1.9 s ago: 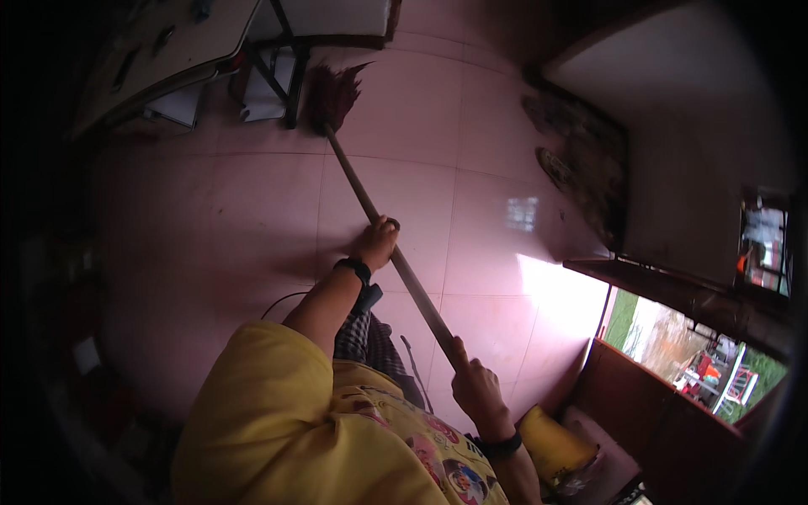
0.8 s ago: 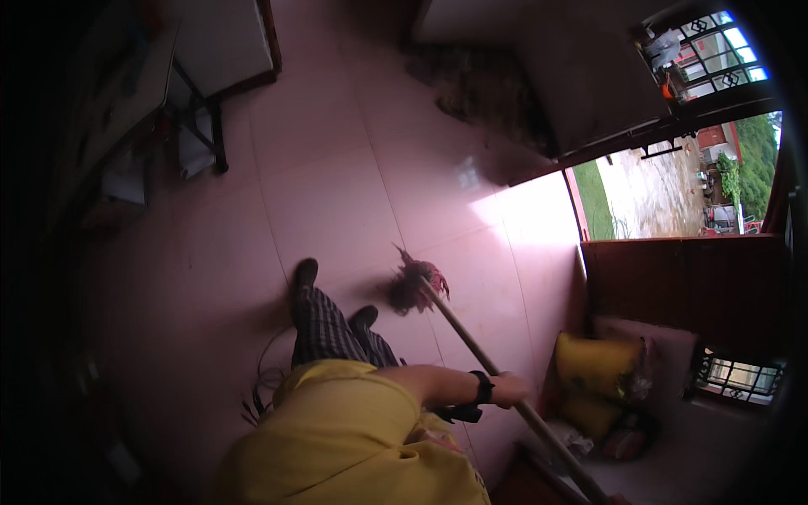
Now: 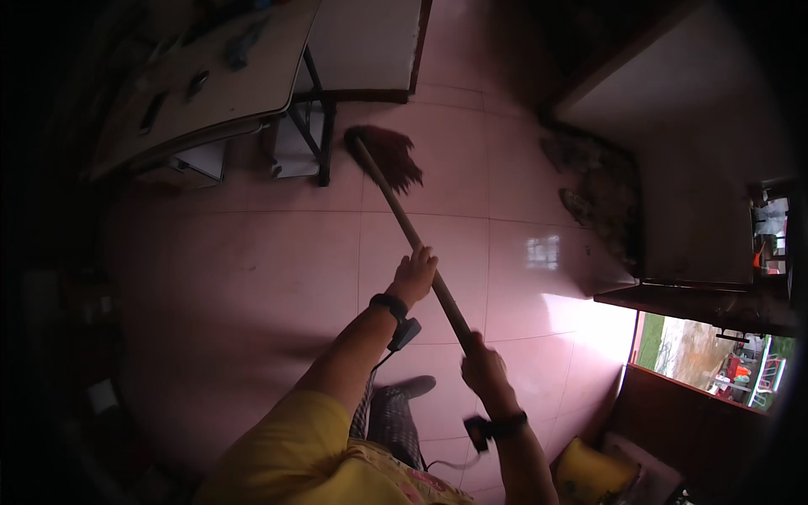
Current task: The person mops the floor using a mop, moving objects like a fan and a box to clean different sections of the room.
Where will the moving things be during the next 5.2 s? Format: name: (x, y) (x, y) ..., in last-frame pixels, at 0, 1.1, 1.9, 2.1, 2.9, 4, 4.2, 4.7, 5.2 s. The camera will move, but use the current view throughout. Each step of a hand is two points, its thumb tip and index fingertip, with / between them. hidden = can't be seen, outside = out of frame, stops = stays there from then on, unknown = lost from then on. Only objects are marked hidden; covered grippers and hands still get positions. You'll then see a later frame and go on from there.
red string mop with wooden handle: (400, 215) (369, 400) (434, 491) (411, 441) (258, 271) (234, 293) (254, 342) (368, 448) (418, 492)
left hand: (426, 274)/(433, 260) (398, 428)/(401, 425) outside (435, 468)/(437, 466) (306, 306)/(306, 296) (279, 331)/(282, 324) (305, 374)/(306, 372) (392, 477)/(396, 477) outside
right hand: (468, 358)/(475, 334) outside outside outside (352, 465)/(360, 434) (323, 458)/(313, 425) outside/(351, 483) outside unknown

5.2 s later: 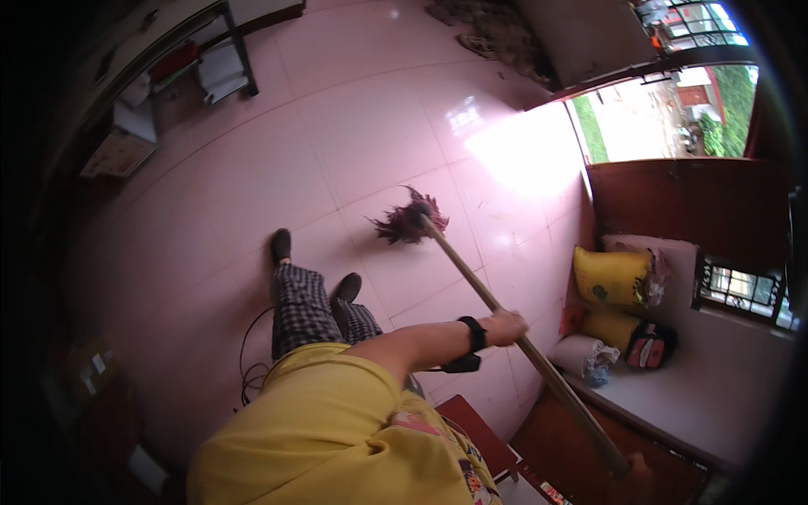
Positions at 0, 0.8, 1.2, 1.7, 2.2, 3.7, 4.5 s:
red string mop with wooden handle: (470, 276) (219, 174) (149, 204) (232, 228) (392, 263) (98, 241) (195, 218)
left hand: (511, 336)/(512, 334) (228, 186)/(228, 175) (191, 223)/(190, 216) (290, 246)/(294, 242) (458, 306)/(460, 303) (130, 238)/(124, 229) (263, 222)/(261, 214)
right hand: (616, 470)/(626, 462) (311, 191)/(296, 158) (233, 235)/(224, 213) (430, 289)/(396, 258) (597, 407)/(604, 394) (136, 239)/(124, 224) (353, 245)/(317, 217)

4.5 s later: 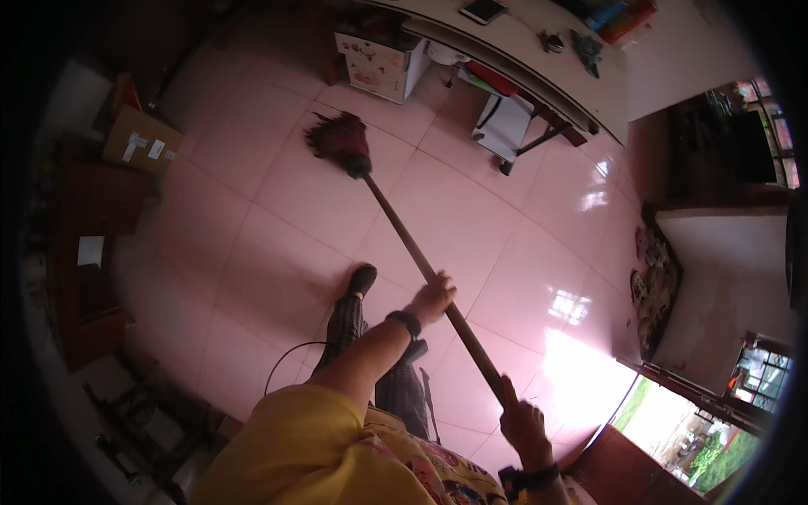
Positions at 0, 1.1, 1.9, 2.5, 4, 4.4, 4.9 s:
red string mop with wooden handle: (407, 239) (432, 344) (286, 189) (258, 67) (219, 46) (192, 76) (195, 137)
left hand: (443, 301)/(449, 296) (460, 396)/(465, 392) (262, 241)/(262, 243) (170, 246)/(171, 249) (228, 70)/(230, 66) (208, 109)/(211, 106) (213, 200)/(217, 198)
right hand: (510, 413)/(510, 378) outside/(521, 493) (343, 303)/(353, 264) (267, 109)/(277, 102) (214, 79)/(228, 64) (183, 118)/(195, 96) (121, 251)/(136, 233)

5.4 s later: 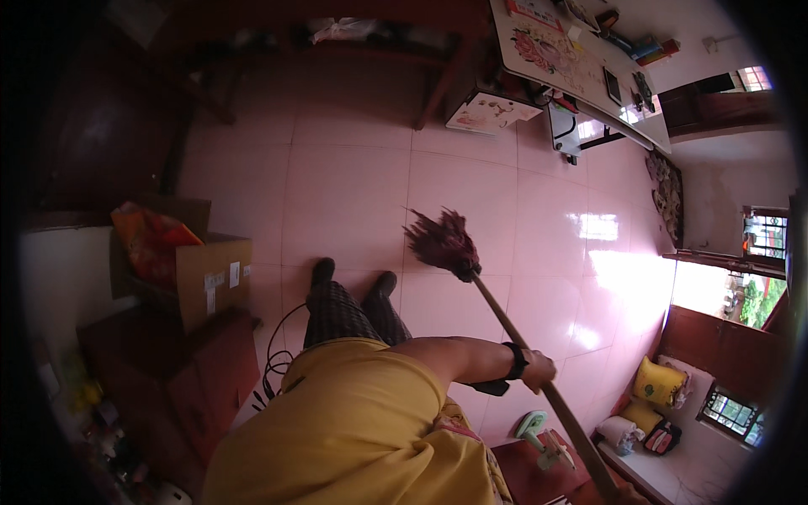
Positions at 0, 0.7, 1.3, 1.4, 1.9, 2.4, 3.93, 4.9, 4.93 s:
red string mop with wooden handle: (504, 319) (384, 193) (215, 166) (209, 163) (194, 128) (188, 121) (332, 232) (489, 275) (479, 274)
left hand: (533, 394)/(539, 381) (435, 235)/(436, 225) (273, 183)/(259, 173) (261, 179)/(248, 169) (216, 152)/(214, 141) (212, 141)/(211, 136) (416, 257)/(418, 253) (534, 319)/(536, 313) (525, 315)/(527, 309)
right hand: outside/(616, 496) (559, 327)/(560, 300) (286, 212)/(294, 208) (265, 205)/(270, 203) (215, 201)/(221, 202) (212, 186)/(216, 180) (560, 287)/(551, 269) (636, 419)/(643, 410) (629, 413)/(635, 403)

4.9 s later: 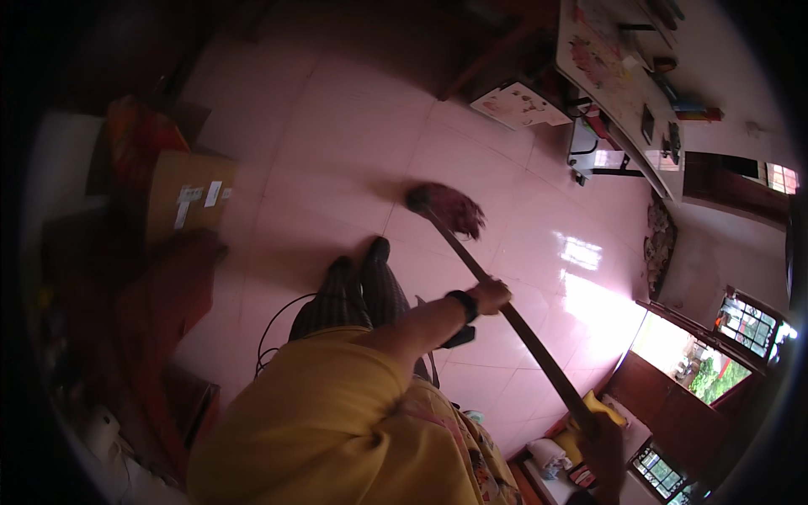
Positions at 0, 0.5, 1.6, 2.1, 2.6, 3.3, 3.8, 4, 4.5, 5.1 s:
red string mop with wooden handle: (463, 254) (295, 236) (507, 345) (531, 352) (382, 330) (244, 375) (321, 374) (383, 378) (502, 393) (444, 396)
left hand: (498, 309)/(501, 304) (356, 265)/(353, 257) (525, 372)/(526, 370) (556, 382)/(558, 379) (435, 324)/(437, 321) (285, 361)/(278, 356) (370, 358)/(369, 354) (432, 375)/(432, 373) (522, 409)/(523, 407) (489, 398)/(490, 396)
right hand: (587, 435)/(595, 426) (466, 363)/(465, 338) (596, 453)/(601, 448) (624, 465)/(630, 459) (548, 417)/(549, 406) (335, 383)/(316, 372) (468, 411)/(451, 403) (525, 432)/(516, 419) (556, 483)/(561, 471) (562, 463)/(558, 453)

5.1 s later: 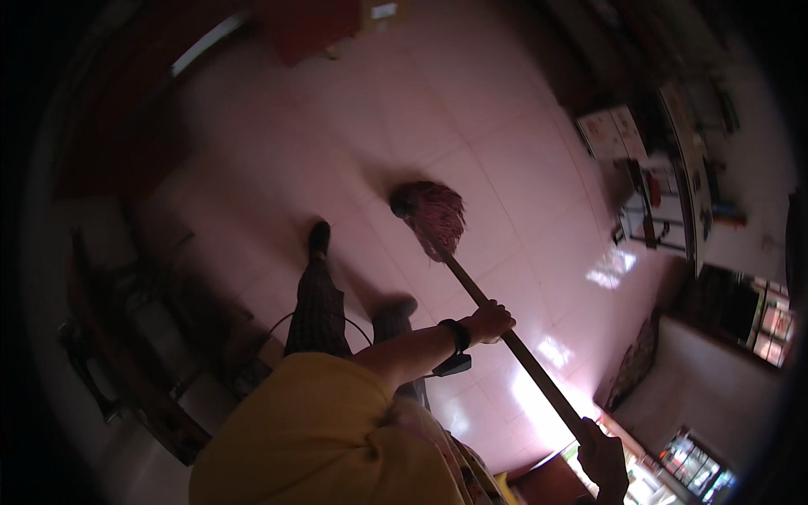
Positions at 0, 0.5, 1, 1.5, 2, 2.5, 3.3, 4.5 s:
red string mop with wooden handle: (465, 279) (291, 122) (215, 117) (231, 160) (345, 258) (481, 361) (383, 237) (299, 273)
left hand: (498, 333)/(502, 330) (335, 150)/(335, 148) (252, 137)/(254, 132) (278, 186)/(279, 181) (402, 299)/(406, 297) (499, 416)/(506, 413) (438, 270)/(437, 271) (361, 291)/(361, 289)
right hand: (584, 445)/(584, 424) (391, 220)/(387, 187) (277, 154)/(275, 136) (343, 236)/(331, 204) (519, 403)/(515, 379) outside (532, 405)/(538, 371) (474, 388)/(454, 359)

